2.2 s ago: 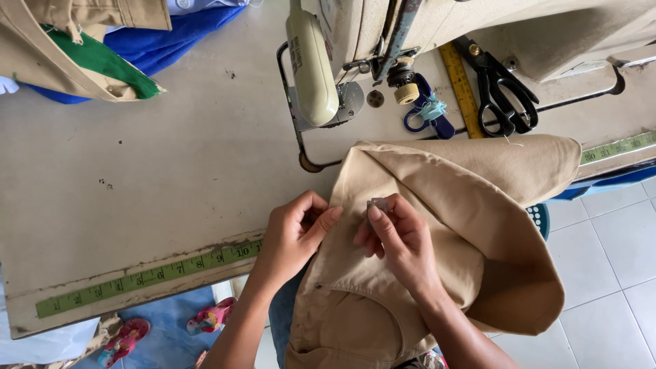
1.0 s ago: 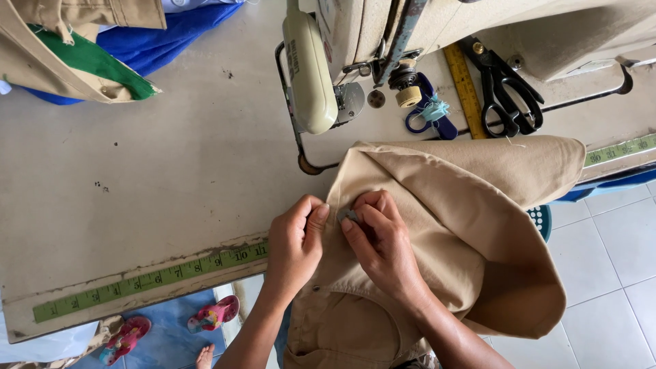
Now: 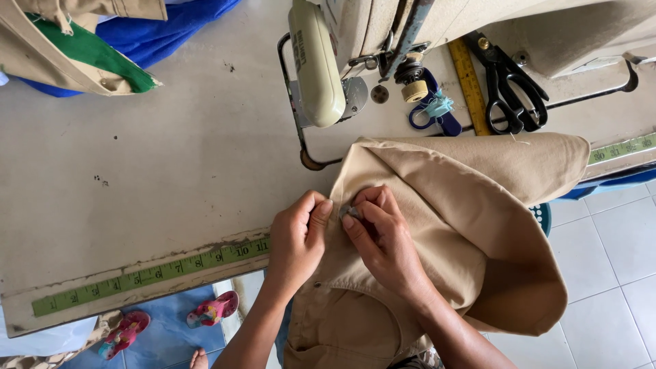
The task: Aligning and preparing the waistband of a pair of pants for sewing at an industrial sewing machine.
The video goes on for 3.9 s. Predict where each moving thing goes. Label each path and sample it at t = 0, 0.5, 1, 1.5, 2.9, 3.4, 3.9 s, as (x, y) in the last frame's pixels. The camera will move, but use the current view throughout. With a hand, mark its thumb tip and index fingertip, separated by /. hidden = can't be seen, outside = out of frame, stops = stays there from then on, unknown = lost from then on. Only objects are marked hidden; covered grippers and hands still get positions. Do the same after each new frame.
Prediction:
khaki pants: (439, 235) (439, 236) (439, 241) (442, 247) (453, 243) stops
small razor blade: (348, 212) (358, 207) (370, 239) (367, 246) (371, 247) stops
left hand: (326, 200)/(330, 220) (325, 200)/(329, 220) (333, 238)/(327, 245) (331, 256)/(354, 240) (359, 253)/(348, 274) (362, 251)/(356, 274) (357, 249)/(345, 281)
right hand: (347, 217)/(357, 231) (355, 212)/(361, 231) (374, 250)/(369, 223) (369, 251)/(365, 250) (367, 254)/(373, 268) (369, 258)/(382, 272) (371, 256)/(379, 271)

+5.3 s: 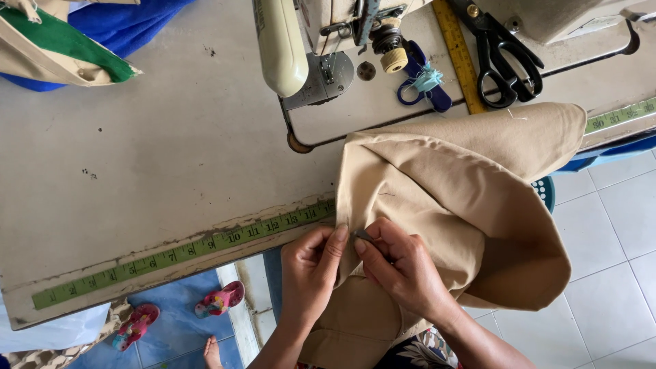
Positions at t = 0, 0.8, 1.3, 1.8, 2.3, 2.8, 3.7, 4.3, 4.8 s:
small razor blade: (362, 235) (362, 235) (364, 235) (362, 236) (358, 235) (358, 231) (354, 235) (348, 232) (352, 239)
left hand: (345, 232)/(341, 261) (349, 233)/(336, 265) (348, 230)/(330, 266) (349, 228)/(331, 264) (345, 235)/(331, 267) (340, 231)/(327, 263) (341, 235)/(323, 267) (333, 256)/(329, 212) (341, 269)/(352, 220)
right hand: (358, 244)/(369, 256) (357, 244)/(371, 257) (360, 244)/(371, 256) (358, 246)/(372, 258) (354, 245)/(367, 257) (357, 239)/(367, 248) (350, 244)/(366, 256) (344, 241)/(350, 252) (346, 248)/(352, 259)

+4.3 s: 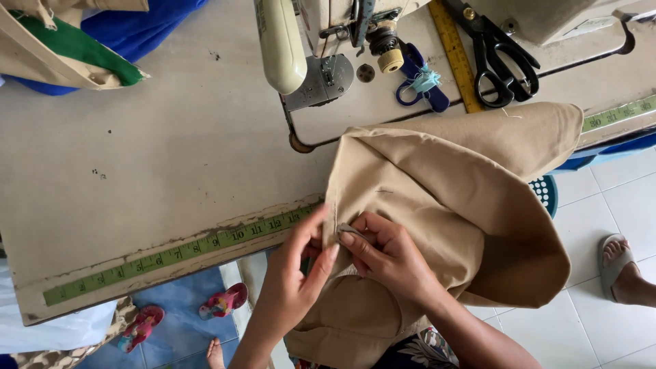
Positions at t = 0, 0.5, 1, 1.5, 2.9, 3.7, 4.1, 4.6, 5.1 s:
khaki pants: (439, 215) (436, 218) (437, 221) (431, 216) (424, 209) (423, 209) (419, 214) (425, 216) (424, 212)
small razor blade: (347, 229) (351, 235) (358, 234) (362, 192) (332, 199) (329, 201) (348, 194) (345, 197) (335, 200)
left hand: (332, 251)/(329, 208) (341, 264)/(351, 215) (351, 263)/(360, 213) (326, 219)/(325, 214) (318, 201)/(314, 204) (310, 198)/(310, 200) (324, 206)/(316, 208) (324, 201)/(315, 205) (318, 203)/(314, 204)
right hand: (344, 237)/(350, 248) (345, 244)/(352, 255) (353, 241)/(360, 253) (362, 195)/(360, 205) (327, 202)/(341, 206) (323, 207)/(334, 211) (349, 198)/(348, 208) (341, 198)/(350, 209) (330, 202)/(343, 209)

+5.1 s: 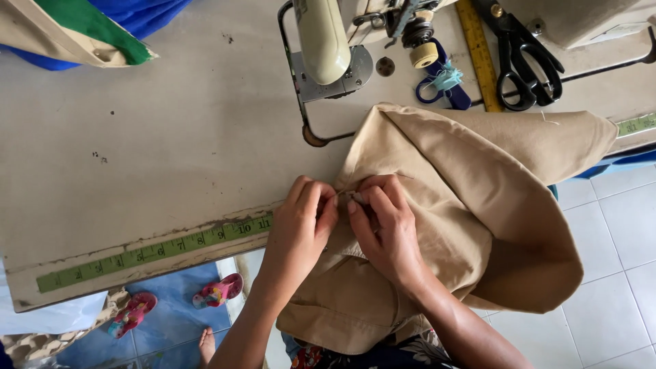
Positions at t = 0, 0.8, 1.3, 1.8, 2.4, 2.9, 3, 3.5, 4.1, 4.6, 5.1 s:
small razor blade: (356, 197) (351, 199) (345, 203) (345, 201) (358, 197) (355, 202) (351, 204) (342, 204) (346, 206) stops
right hand: (350, 199)/(363, 207) (347, 204)/(357, 212) (344, 210)/(353, 213) (344, 209)/(354, 215) (356, 201)/(364, 213) (350, 206)/(360, 214) (346, 209)/(356, 214) (340, 211)/(351, 216) (344, 214)/(354, 221) (337, 218)/(347, 221) (342, 218)/(352, 225)

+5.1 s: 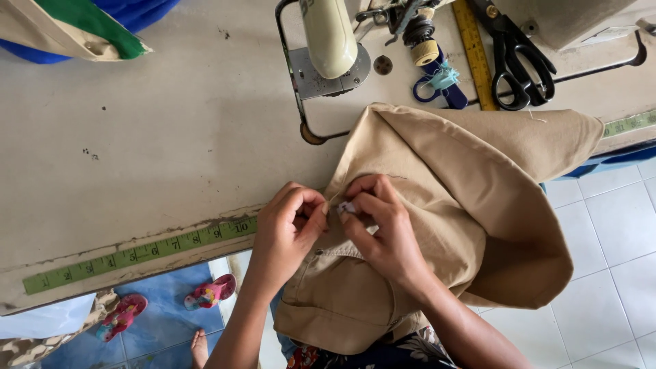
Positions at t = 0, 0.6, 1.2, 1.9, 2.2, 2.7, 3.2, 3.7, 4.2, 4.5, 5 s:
khaki pants: (441, 212) (442, 213) (438, 210) (439, 209) (438, 209) (439, 210) (442, 212) (459, 220) (468, 225) (485, 210) (485, 212)
small razor blade: (346, 208) (348, 210) (338, 210) (343, 212) (344, 215) (344, 216) (366, 216) (412, 209) (411, 205) (411, 202) (411, 197)
left hand: (326, 206)/(324, 206) (324, 211)/(322, 212) (325, 211)/(324, 214) (324, 211)/(323, 214) (323, 210)/(321, 213) (323, 213)/(323, 215) (323, 219)/(315, 218) (340, 207)/(330, 211) (339, 207)/(335, 210) (384, 193)/(376, 196) (379, 195)/(371, 199)
right hand: (343, 216)/(352, 223) (342, 215)/(353, 225) (337, 214)/(347, 222) (337, 220)/(347, 227) (339, 223)/(347, 230) (335, 225)/(344, 228) (376, 227)/(369, 201) (410, 212)/(416, 213) (397, 206)/(392, 204) (430, 178)/(431, 185) (409, 203)/(402, 203)

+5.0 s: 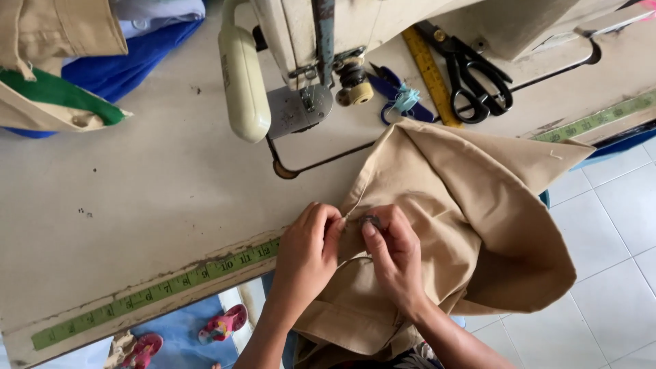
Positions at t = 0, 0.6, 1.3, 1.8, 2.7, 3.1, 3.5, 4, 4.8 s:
small razor blade: (370, 220) (358, 228) (378, 223) (364, 226) (352, 233) (350, 234) (351, 230) (350, 228) (348, 234)
left hand: (343, 221)/(337, 225) (342, 223)/(339, 229) (348, 224)/(342, 230) (341, 232)/(339, 231) (338, 235)/(337, 237) (336, 236)/(335, 238) stops
right hand: (368, 226)/(364, 227) (358, 233)/(358, 239) (379, 226)/(374, 238) (364, 231)/(364, 238) (350, 238)/(351, 242) (349, 241)/(353, 248) (349, 235)/(353, 247) (346, 234)/(351, 244) (346, 242)/(353, 253)

